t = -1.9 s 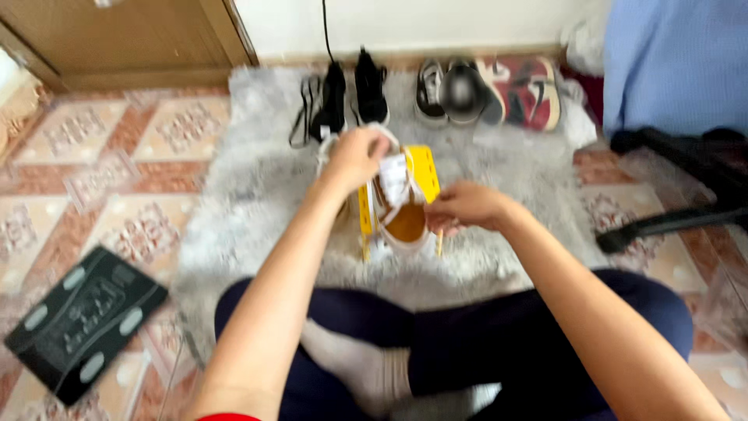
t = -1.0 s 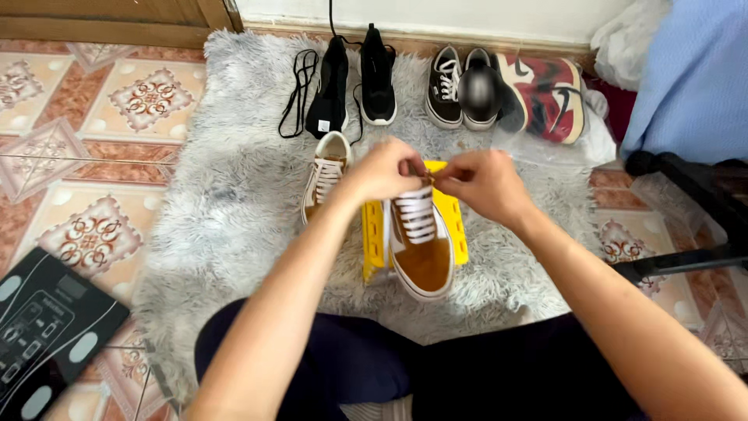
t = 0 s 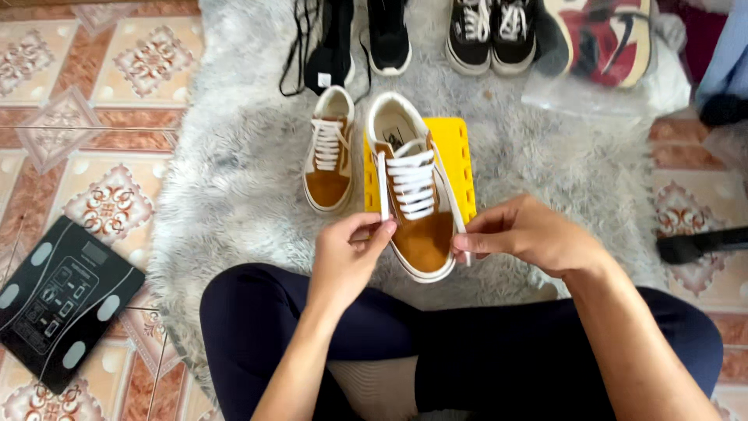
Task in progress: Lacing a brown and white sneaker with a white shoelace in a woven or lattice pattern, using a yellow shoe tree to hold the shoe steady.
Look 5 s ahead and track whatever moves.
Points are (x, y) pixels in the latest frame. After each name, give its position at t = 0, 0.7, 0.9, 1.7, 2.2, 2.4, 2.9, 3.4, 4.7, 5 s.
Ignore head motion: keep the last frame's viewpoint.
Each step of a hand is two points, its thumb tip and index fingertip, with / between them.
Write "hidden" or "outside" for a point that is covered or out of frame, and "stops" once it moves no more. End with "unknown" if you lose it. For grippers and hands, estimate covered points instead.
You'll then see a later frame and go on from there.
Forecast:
left hand: (396, 225)/(389, 216) (417, 247)/(417, 251) (411, 260)/(409, 251) (415, 218)/(382, 183) (401, 216)/(373, 174) (384, 170)/(392, 129) (388, 156)/(394, 156) (403, 161)/(404, 162) (417, 117)/(415, 157) (413, 111)/(423, 148)
right hand: (453, 244)/(451, 241) (453, 265)/(460, 263) (449, 269)/(454, 260) (436, 235)/(449, 190) (456, 197)/(462, 166) (441, 138)/(423, 128) (429, 132)/(420, 137) (435, 139)/(420, 136) (438, 131)/(427, 128) (439, 136)/(432, 123)

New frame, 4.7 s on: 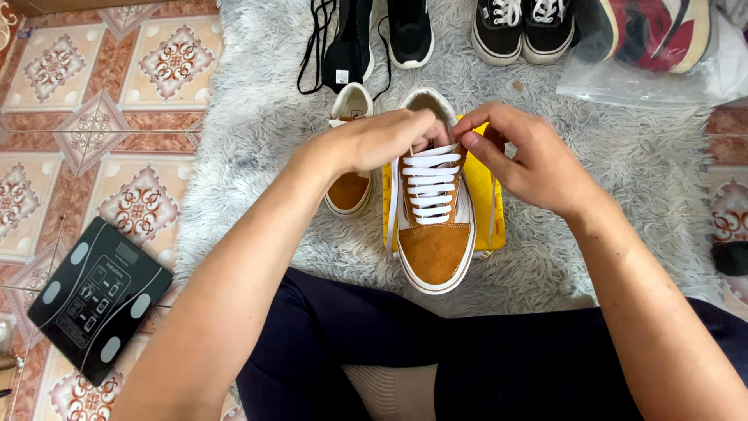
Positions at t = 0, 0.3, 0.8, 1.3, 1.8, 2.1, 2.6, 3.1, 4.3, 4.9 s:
left hand: (443, 123)/(441, 164) (439, 116)/(450, 153) (435, 106)/(461, 144) (436, 108)/(455, 147) (432, 107)/(448, 147) (435, 107)/(441, 141) (434, 109)/(455, 151) (431, 106)/(453, 152) (435, 104)/(455, 125) (436, 106)/(450, 130)
right hand: (467, 136)/(455, 132) (468, 141)/(460, 127) (442, 211)/(437, 207) (440, 206)/(426, 205) (448, 217)/(439, 214) (437, 215)/(434, 217) (434, 212)/(453, 213) (466, 196)/(458, 191) (436, 208)/(438, 212) (461, 199)/(457, 196)

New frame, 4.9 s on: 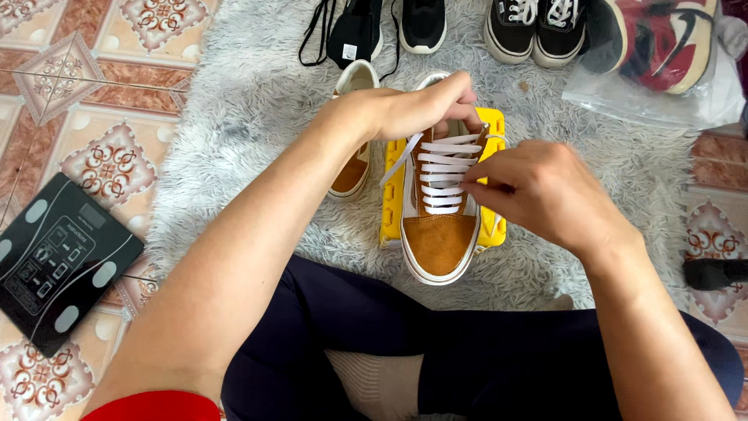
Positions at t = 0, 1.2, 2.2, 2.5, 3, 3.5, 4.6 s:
left hand: (470, 86)/(470, 118) (470, 87)/(465, 122) (534, 116)/(458, 174) (523, 127)/(463, 183) (528, 83)/(462, 194) (551, 102)/(490, 180) (532, 80)/(471, 168)
right hand: (474, 189)/(470, 186) (448, 189)/(469, 191) (456, 186)/(447, 179) (470, 229)/(485, 213) (463, 229)/(484, 208) (463, 228)/(481, 206) (474, 212)/(483, 207)

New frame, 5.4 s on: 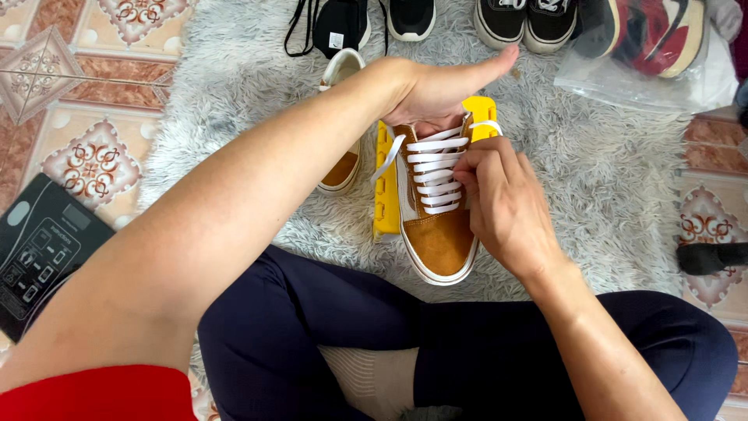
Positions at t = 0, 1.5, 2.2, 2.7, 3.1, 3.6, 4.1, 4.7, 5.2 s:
left hand: (516, 52)/(452, 119) (521, 56)/(455, 123) (520, 65)/(474, 168) (514, 63)/(474, 175) (518, 68)/(465, 172) (517, 67)/(469, 169) (517, 70)/(461, 166) (512, 70)/(472, 181) (494, 137)/(479, 170)
right hand: (466, 170)/(467, 171) (453, 178)/(451, 166) (459, 174)/(452, 172) (480, 150)/(464, 147) (451, 171)/(440, 170) (440, 172)/(442, 168) (430, 176)/(443, 179) (444, 166)/(439, 162) (465, 179)/(462, 174)

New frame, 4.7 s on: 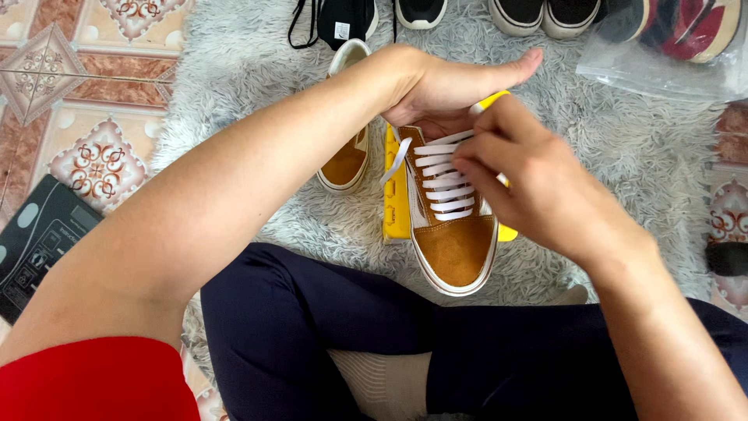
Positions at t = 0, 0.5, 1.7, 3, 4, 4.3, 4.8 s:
left hand: (540, 58)/(493, 181) (516, 133)/(499, 169) (564, 51)/(482, 188) (552, 43)/(482, 170) (546, 50)/(485, 184) (546, 48)/(490, 184) (546, 55)/(477, 188)
right hand: (462, 165)/(457, 161) (485, 179)/(482, 173) (476, 174)/(462, 161) (494, 156)/(482, 156) (463, 156)/(479, 173) (481, 142)/(503, 168) (463, 159)/(492, 176)

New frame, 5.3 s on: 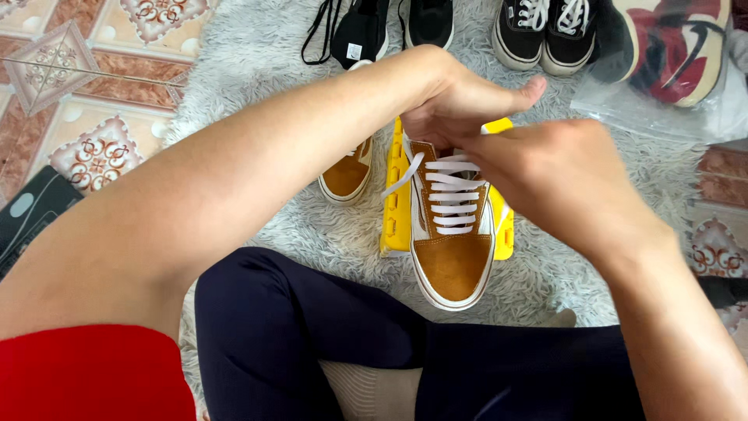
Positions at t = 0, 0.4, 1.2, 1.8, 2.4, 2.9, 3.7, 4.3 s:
left hand: (550, 86)/(493, 200) (551, 89)/(486, 193) (550, 88)/(488, 193) (551, 87)/(496, 191) (551, 85)/(486, 187) (556, 89)/(503, 200) (551, 87)/(476, 211) (546, 96)/(465, 210)
right hand: (497, 148)/(475, 160) (473, 183)/(485, 186) (490, 186)/(499, 180) (494, 179)/(491, 176) (491, 181)/(490, 162) (482, 171)/(471, 163) (456, 167)/(479, 181) (448, 174)/(474, 186)

